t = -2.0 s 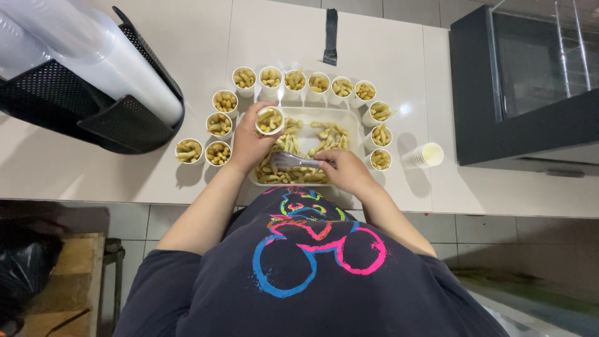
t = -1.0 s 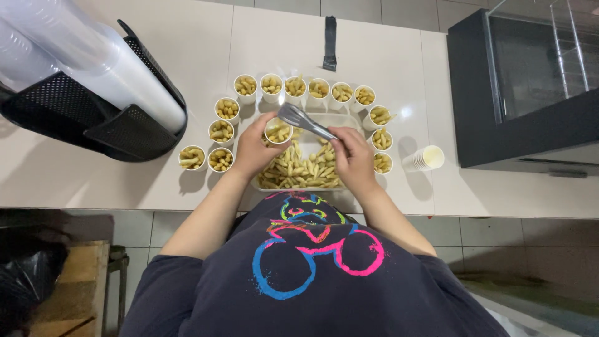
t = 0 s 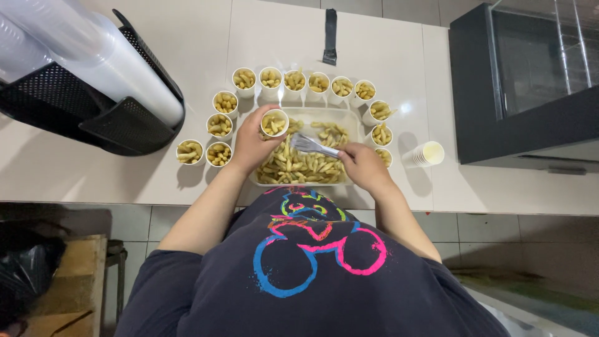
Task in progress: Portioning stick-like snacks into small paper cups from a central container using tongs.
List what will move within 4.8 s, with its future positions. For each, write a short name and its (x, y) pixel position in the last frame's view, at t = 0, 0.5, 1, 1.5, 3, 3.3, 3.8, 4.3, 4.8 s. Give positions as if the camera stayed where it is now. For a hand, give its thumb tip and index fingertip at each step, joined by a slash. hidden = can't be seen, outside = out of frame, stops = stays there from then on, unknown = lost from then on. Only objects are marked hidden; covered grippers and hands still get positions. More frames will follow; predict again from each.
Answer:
metal tongs: (319, 148) (300, 153) (301, 158) (339, 120) (309, 148) (308, 151) (303, 154) (310, 149) (319, 131)
right hand: (340, 155)/(338, 151) (317, 159)/(314, 153) (316, 162)/(313, 156) (363, 138)/(360, 129) (326, 155)/(327, 151) (324, 158)/(324, 151) (320, 158)/(318, 154) (327, 155)/(328, 151) (342, 144)/(341, 137)

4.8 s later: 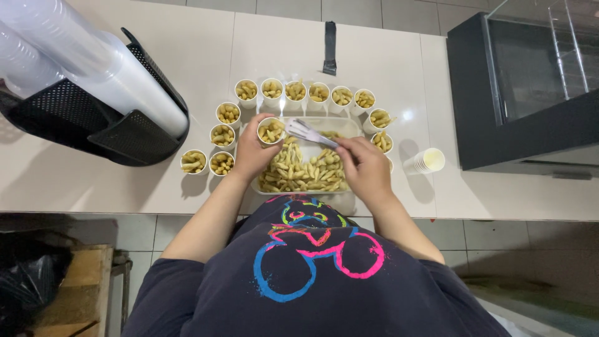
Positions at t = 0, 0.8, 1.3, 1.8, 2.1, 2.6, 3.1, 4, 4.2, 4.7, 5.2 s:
metal tongs: (316, 137) (302, 136) (311, 132) (315, 157) (299, 164) (331, 150) (306, 161) (301, 129) (294, 134) (305, 133) (308, 160)
right hand: (339, 149)/(339, 142) (319, 153)/(319, 142) (329, 149)/(331, 135) (331, 161)/(331, 160) (315, 167)/(314, 164) (346, 156)/(346, 151) (322, 165)/(322, 159) (322, 144)/(323, 134) (314, 150)/(313, 139) (325, 147)/(325, 137) (321, 166)/(320, 161)

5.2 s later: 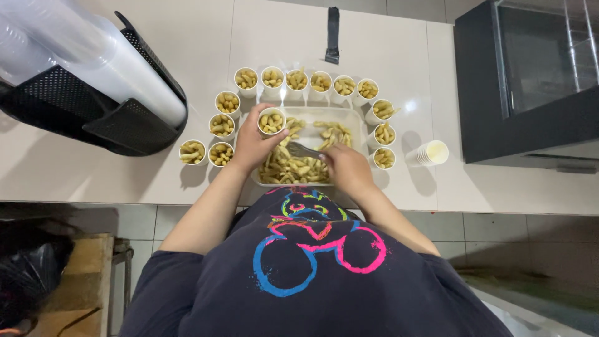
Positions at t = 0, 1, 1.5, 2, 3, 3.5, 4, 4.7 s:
metal tongs: (310, 153) (313, 156) (327, 140) (308, 161) (313, 130) (323, 127) (336, 143) (328, 154)
right hand: (324, 159)/(322, 154) (329, 159)/(329, 155) (344, 149)/(345, 141) (325, 164)/(323, 158) (334, 143)/(333, 132) (346, 140)/(343, 130) (352, 151)/(352, 147) (346, 156)/(348, 155)

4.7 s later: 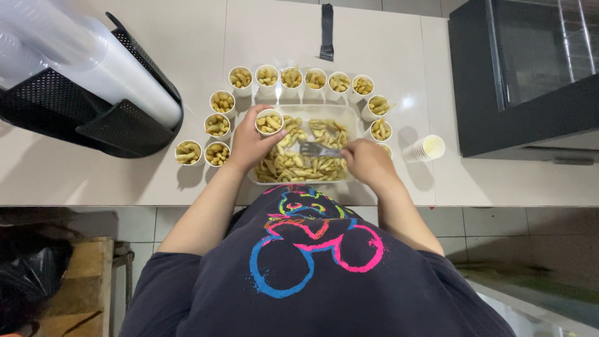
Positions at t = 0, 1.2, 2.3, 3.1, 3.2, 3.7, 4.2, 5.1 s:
metal tongs: (326, 152) (331, 129) (312, 122) (336, 129) (349, 145) (345, 148) (333, 120) (306, 120)
right hand: (343, 153)/(345, 152) (348, 138)/(346, 131) (338, 136)/(336, 123) (357, 138)/(355, 129) (368, 146)/(366, 142) (362, 149)/(360, 147) (357, 132)/(356, 120) (330, 133)/(330, 123)

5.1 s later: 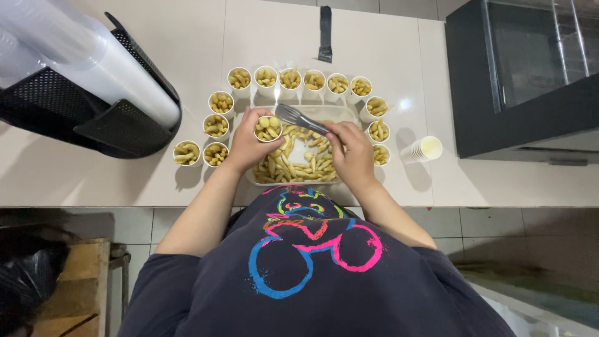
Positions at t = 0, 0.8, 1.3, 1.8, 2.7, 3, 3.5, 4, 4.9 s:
metal tongs: (305, 122) (307, 128) (320, 122) (338, 152) (332, 134) (307, 131) (295, 129) (347, 138) (332, 127)
right hand: (329, 134)/(328, 125) (331, 140)/(329, 131) (345, 135)/(343, 127) (352, 155)/(351, 152) (352, 142)/(351, 135) (332, 143)/(330, 132) (320, 142)/(319, 130) (363, 144)/(363, 139) (351, 139)/(351, 130)

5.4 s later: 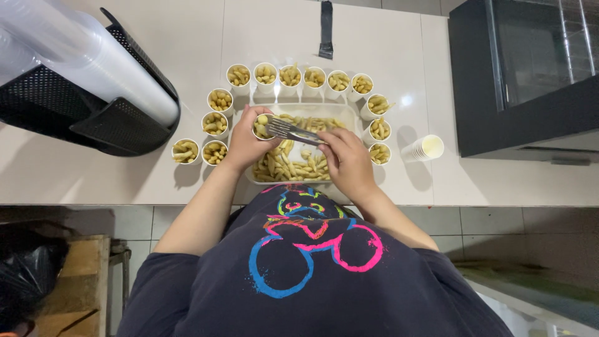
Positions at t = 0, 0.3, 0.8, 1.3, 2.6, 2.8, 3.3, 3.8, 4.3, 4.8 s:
metal tongs: (297, 134) (305, 124) (296, 127) (302, 129) (351, 151) (351, 154) (342, 151) (310, 122) (303, 122) (333, 147)
right hand: (322, 147)/(320, 134) (330, 140)/(330, 128) (323, 147)/(317, 134) (329, 142)/(328, 132) (368, 155)/(366, 149) (365, 156)/(362, 152) (357, 154)/(354, 151) (337, 136)/(336, 124) (329, 136)/(328, 123) (348, 164)/(350, 148)

